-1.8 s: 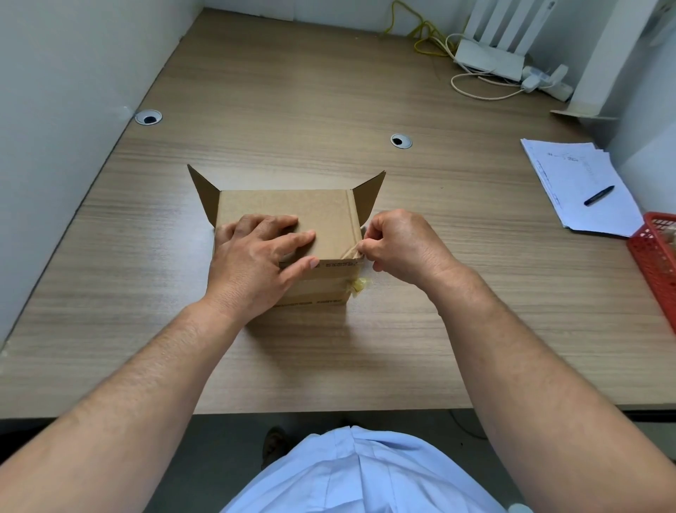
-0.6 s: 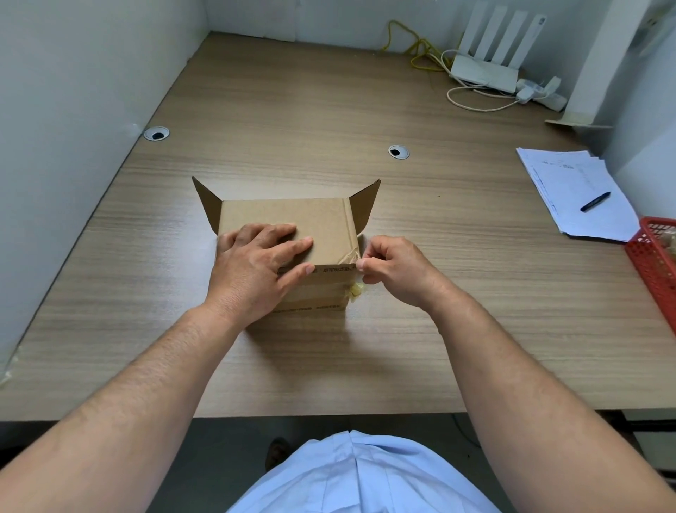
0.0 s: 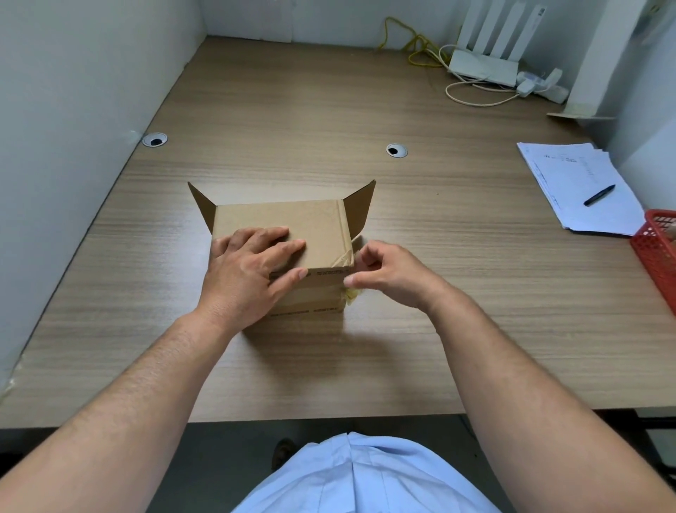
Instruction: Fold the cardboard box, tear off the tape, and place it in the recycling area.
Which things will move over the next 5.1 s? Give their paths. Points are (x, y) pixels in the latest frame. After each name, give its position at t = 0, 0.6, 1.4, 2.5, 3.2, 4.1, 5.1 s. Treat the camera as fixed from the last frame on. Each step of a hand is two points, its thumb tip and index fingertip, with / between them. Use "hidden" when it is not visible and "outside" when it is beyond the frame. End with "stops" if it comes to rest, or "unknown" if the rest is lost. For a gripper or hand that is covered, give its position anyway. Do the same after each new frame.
brown cardboard box: (285, 252) (280, 261) (312, 302) (314, 282) (313, 281) (310, 282) (305, 275)
crumpled strip of clear yellowish tape: (351, 290) (357, 260) (368, 277) (368, 255) (366, 258) (362, 274) (370, 272)
left hand: (306, 268)/(299, 236) (236, 254)/(200, 226) (346, 329)/(314, 240) (352, 306)/(320, 231) (350, 305)/(321, 230) (350, 307)/(321, 232) (353, 303)/(324, 235)
right hand: (342, 279)/(356, 272) (348, 237)/(360, 249) (360, 250)/(372, 259) (379, 251)/(385, 253) (374, 245)/(361, 243) (376, 273)/(369, 262) (379, 280)/(383, 283)

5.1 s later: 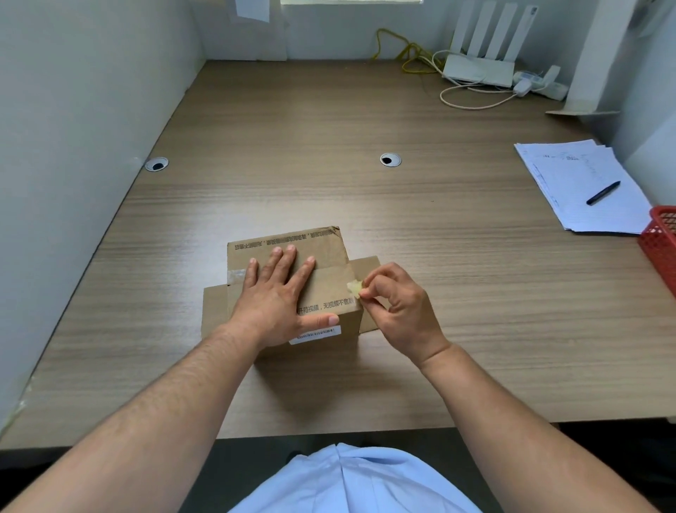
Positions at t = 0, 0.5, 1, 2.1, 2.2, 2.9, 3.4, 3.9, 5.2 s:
brown cardboard box: (292, 293) (292, 292) (293, 294) (495, 302) (525, 297) (593, 268) (572, 272) (505, 289) (488, 276)
crumpled strip of clear yellowish tape: (355, 287) (360, 289) (357, 299) (654, 232) outside hidden hidden hidden hidden
left hand: (337, 319)/(312, 251) (337, 316)/(311, 250) (338, 317)/(311, 250) (555, 333)/(503, 258) (588, 328)/(530, 254) (661, 301)/(585, 234) (639, 305)/(578, 239) (553, 291)/(508, 243) (466, 268)/(457, 273)
right hand: (364, 295)/(368, 297) (374, 288)/(372, 270) (361, 293)/(358, 293) (667, 233)/outside outside outside outside (532, 269)/(546, 246) (517, 221)/(504, 227)

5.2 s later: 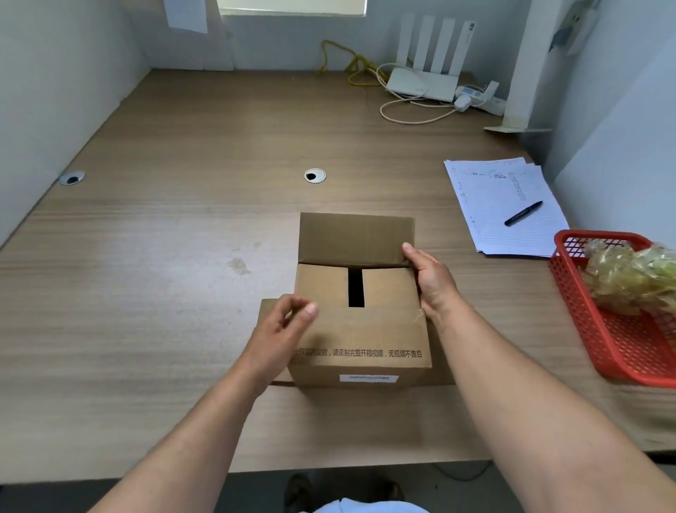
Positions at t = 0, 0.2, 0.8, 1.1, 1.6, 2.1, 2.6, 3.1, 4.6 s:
brown cardboard box: (358, 307) (357, 306) (354, 325) (354, 327) (363, 318) (363, 316) (361, 299) (366, 319) (311, 351)
left hand: (316, 302)/(316, 306) (298, 282)/(308, 304) (346, 399)/(287, 299) (348, 398)/(287, 297) (360, 329)/(288, 281) (291, 288)/(300, 292) (260, 252)/(306, 284) (288, 271)/(314, 289) (275, 383)/(259, 337)
right hand: (399, 248)/(393, 252) (399, 245)/(395, 249) (376, 251)/(397, 261) (360, 310)/(407, 274) (424, 275)/(414, 283) (419, 275)/(412, 284) (448, 241)/(414, 268) (439, 276)/(409, 290) (328, 339)/(339, 310)

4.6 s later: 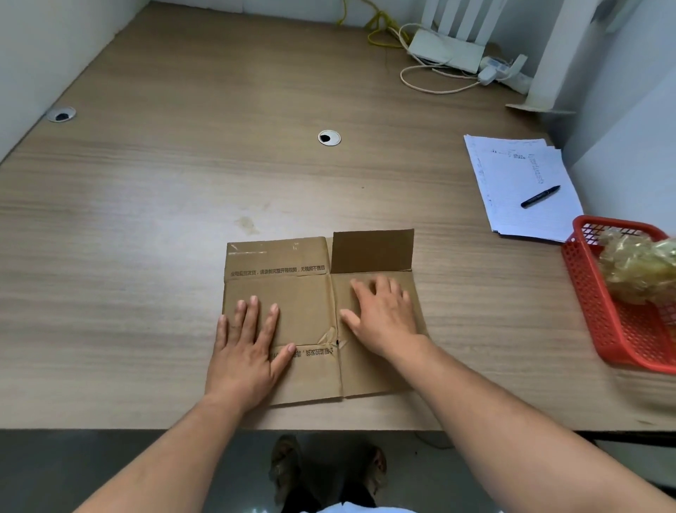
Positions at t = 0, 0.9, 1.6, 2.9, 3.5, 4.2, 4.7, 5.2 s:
brown cardboard box: (323, 317) (320, 314) (365, 364) outside outside outside outside outside
left hand: (288, 345)/(270, 300) (291, 337)/(259, 294) (302, 386)/(254, 358) outside outside outside outside outside
right hand: (340, 306)/(352, 278) (383, 324)/(426, 315) (433, 383)/(485, 373) unknown

